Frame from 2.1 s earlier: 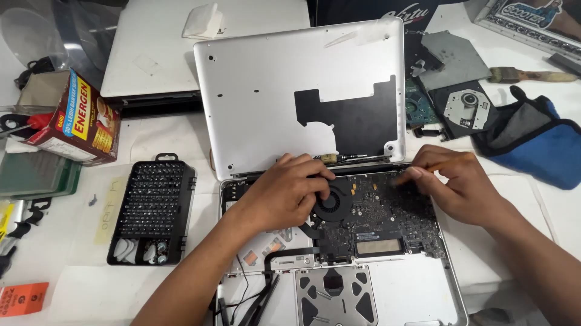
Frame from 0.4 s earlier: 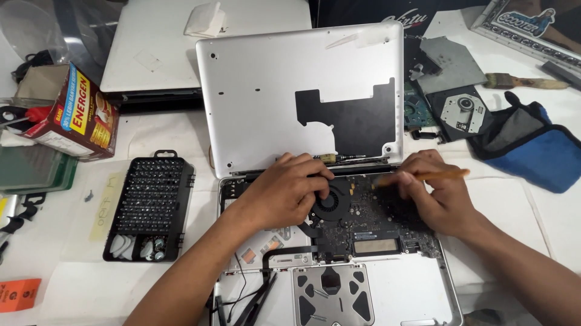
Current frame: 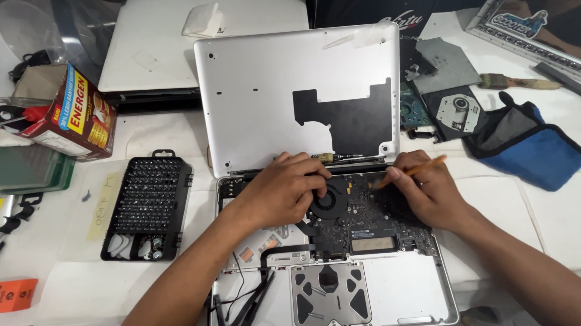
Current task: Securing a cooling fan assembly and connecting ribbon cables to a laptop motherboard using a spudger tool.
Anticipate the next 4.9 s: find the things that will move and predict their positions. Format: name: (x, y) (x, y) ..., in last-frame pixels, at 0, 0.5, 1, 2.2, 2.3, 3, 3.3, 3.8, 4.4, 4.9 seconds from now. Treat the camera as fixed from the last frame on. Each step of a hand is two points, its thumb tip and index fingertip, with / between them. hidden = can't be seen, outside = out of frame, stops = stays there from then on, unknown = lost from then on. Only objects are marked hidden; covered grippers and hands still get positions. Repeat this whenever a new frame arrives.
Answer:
orange plastic spudger: (410, 171) (405, 182) (400, 186) (386, 196) (387, 196) (400, 196) (397, 197) (403, 185) (411, 171) (425, 159)
left hand: (307, 188)/(317, 200) (306, 188)/(324, 197) (306, 189)/(329, 200) stops
right hand: (391, 170)/(385, 188) (384, 181)/(385, 199) (376, 188)/(369, 185) (372, 197)/(362, 190) (372, 199)/(363, 193) (376, 203)/(367, 202) (375, 204)/(368, 208) (385, 190)/(378, 198) (397, 176)/(390, 188) (409, 169)/(405, 177)

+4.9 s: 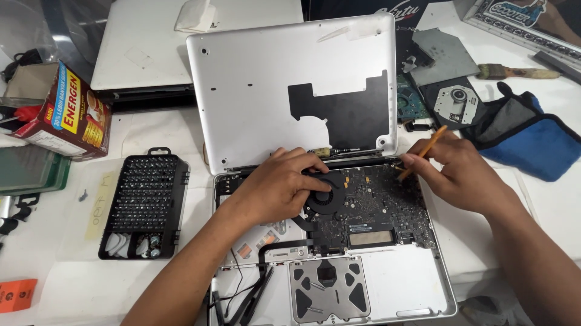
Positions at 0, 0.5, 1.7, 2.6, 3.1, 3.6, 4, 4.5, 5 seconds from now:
orange plastic spudger: (423, 152) (427, 149) (442, 171) (424, 164) (405, 185) (401, 168) (365, 186) (370, 172) (366, 206)
right hand: (407, 163)/(403, 170) (410, 159)/(404, 170) (423, 192)/(421, 205) (403, 179)/(395, 182) (385, 198)/(379, 207) (385, 180)/(376, 178) (352, 204)/(349, 205) (351, 182)/(350, 185) (343, 214)/(339, 218)

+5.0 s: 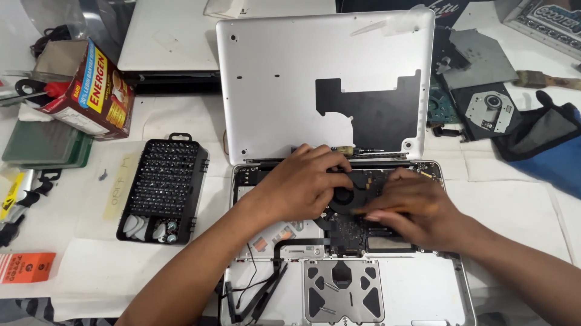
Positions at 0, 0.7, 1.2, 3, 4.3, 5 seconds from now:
left hand: (327, 184)/(350, 189) (334, 190)/(352, 193) (333, 213)/(342, 215) (334, 222)/(337, 218) (333, 221)/(335, 218) (339, 218)/(324, 221)
right hand: (366, 216)/(361, 220) (365, 224)/(361, 231) (372, 221)/(366, 225) (555, 150)/(517, 148) outside (362, 208)/(362, 217)

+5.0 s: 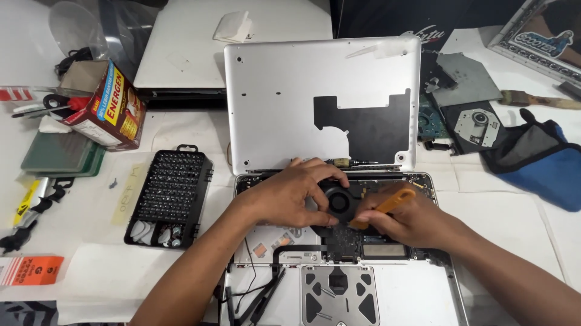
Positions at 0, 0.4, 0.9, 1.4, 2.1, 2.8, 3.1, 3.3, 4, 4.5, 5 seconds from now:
left hand: (334, 223)/(320, 226) (337, 223)/(319, 227) (338, 223)/(321, 226) (337, 221)/(319, 226) (337, 220)/(318, 226) (334, 226)/(323, 225) (330, 233)/(332, 227) (331, 233)/(335, 227) (333, 233)/(334, 227) (329, 229)/(331, 224) (329, 235)/(332, 231)
right hand: (355, 212)/(356, 222) (353, 220)/(356, 227) (353, 220)/(356, 225) (354, 220)/(355, 225) (355, 220)/(355, 224) (358, 212)/(349, 210) (361, 213)/(351, 211) (361, 213)/(350, 211) (360, 214)/(352, 213) (360, 219)/(352, 220) (359, 219)/(349, 218)

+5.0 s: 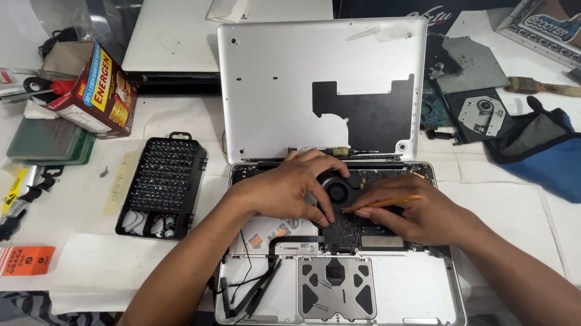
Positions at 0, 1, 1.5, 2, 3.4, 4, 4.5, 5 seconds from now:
black laptop cooling fan: (337, 191) (336, 194) (341, 196) stops
left hand: (328, 227)/(331, 223) (330, 227)/(331, 226) (331, 229)/(334, 229) (331, 231)/(337, 226) (338, 263)/(332, 237) (343, 271)/(331, 232) (339, 240)/(330, 230) (339, 234)/(331, 229)
right hand: (359, 211)/(349, 210) (360, 212)/(350, 211) (368, 209)/(359, 211) (369, 210)/(361, 214) stops

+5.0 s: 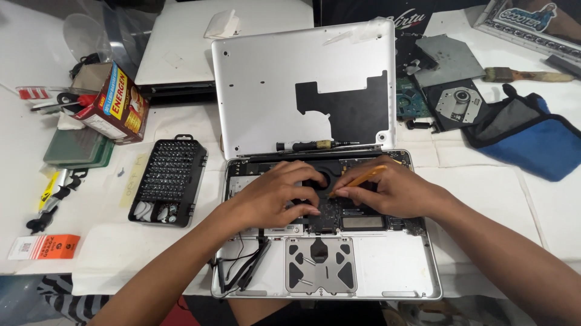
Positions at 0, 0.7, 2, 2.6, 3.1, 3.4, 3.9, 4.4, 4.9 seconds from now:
left hand: (318, 213)/(312, 210) (320, 212)/(309, 208) (315, 207)/(306, 202) (304, 194)/(297, 203) (311, 209)/(303, 207) (309, 212)/(309, 206) (294, 211)/(306, 212) (312, 237)/(312, 215) (325, 250)/(308, 220)

